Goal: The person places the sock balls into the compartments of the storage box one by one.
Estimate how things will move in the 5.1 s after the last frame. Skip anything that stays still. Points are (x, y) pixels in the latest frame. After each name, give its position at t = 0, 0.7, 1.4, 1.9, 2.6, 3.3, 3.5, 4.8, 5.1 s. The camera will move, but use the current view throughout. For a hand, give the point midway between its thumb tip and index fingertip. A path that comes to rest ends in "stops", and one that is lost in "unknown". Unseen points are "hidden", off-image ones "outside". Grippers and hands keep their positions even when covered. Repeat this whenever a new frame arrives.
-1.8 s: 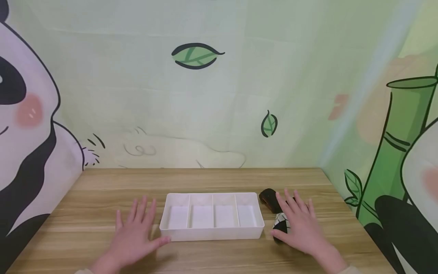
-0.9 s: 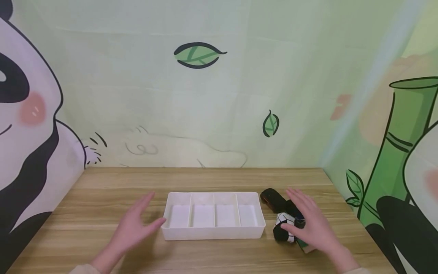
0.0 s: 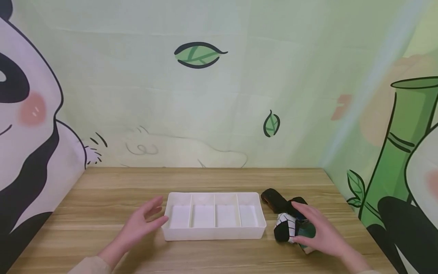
teal green sock ball: (308, 234) (308, 234) (308, 234) (310, 237) (310, 236) (310, 235) (311, 235) (286, 211) (277, 210)
right hand: (283, 214) (299, 220) (300, 227) (302, 226) (299, 227) (300, 228) (302, 227) (277, 205) (270, 204)

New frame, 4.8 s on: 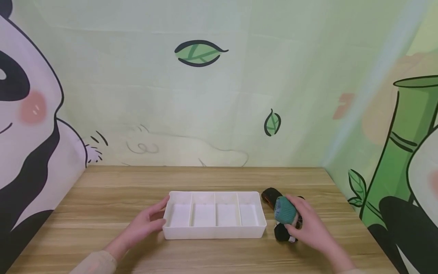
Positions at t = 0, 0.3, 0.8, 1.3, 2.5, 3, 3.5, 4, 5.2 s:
teal green sock ball: (287, 211) (278, 209) (268, 207) (261, 206) (249, 212) stops
right hand: (278, 204) (271, 203) (261, 200) (255, 199) (246, 197) (252, 198) (265, 194) (274, 194) (292, 195)

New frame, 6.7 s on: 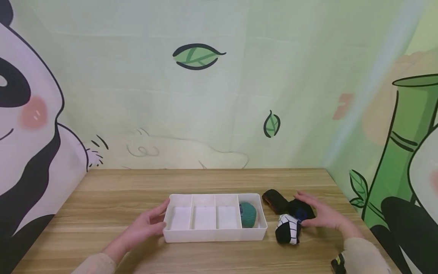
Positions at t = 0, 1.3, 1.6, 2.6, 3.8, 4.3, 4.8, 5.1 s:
black and blue sock ball: (300, 211) (303, 211) (303, 211) (308, 210) (286, 203) (275, 201) (261, 203) (252, 206)
right hand: (289, 204) (290, 205) (290, 205) (295, 204) (276, 198) (266, 197) (252, 199) (244, 201)

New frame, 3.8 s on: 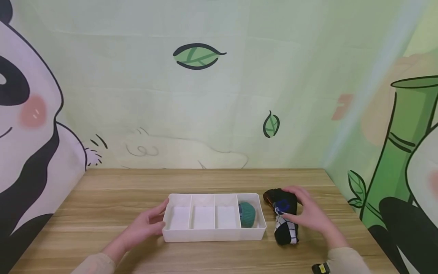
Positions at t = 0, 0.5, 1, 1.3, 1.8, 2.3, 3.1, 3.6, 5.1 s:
black and blue sock ball: (285, 203) (275, 201) (260, 203) (252, 206) (239, 207) (232, 208) (228, 208) (226, 217) (226, 217)
right hand: (275, 198) (265, 197) (251, 199) (244, 201) (233, 203) (225, 203) (222, 202) (222, 201) (257, 198)

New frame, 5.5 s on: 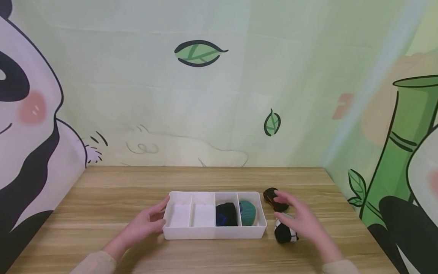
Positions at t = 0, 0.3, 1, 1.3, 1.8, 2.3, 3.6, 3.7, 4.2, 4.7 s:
black and white grid sock ball: (285, 230) (285, 230) (285, 230) (285, 230) (286, 228) (286, 228) (287, 220) (287, 218) (284, 209) (270, 206)
right hand: (268, 197) (275, 200) (277, 209) (277, 212) (275, 217) (274, 219) (275, 213) (275, 211) (274, 203) (263, 201)

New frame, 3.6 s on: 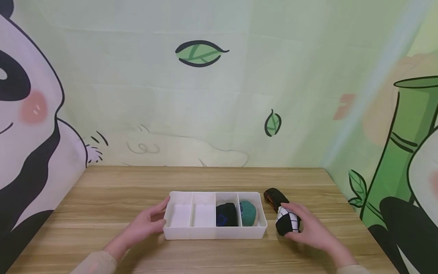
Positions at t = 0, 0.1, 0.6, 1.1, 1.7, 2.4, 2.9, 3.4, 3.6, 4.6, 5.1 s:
black and white grid sock ball: (287, 221) (287, 218) (285, 210) (271, 207) (250, 208) (231, 211) (222, 213) (212, 211) (209, 210) (204, 213) (204, 213)
right hand: (275, 213) (276, 211) (274, 204) (264, 201) (243, 202) (226, 205) (217, 205) (206, 204) (204, 203) (203, 200) (217, 200)

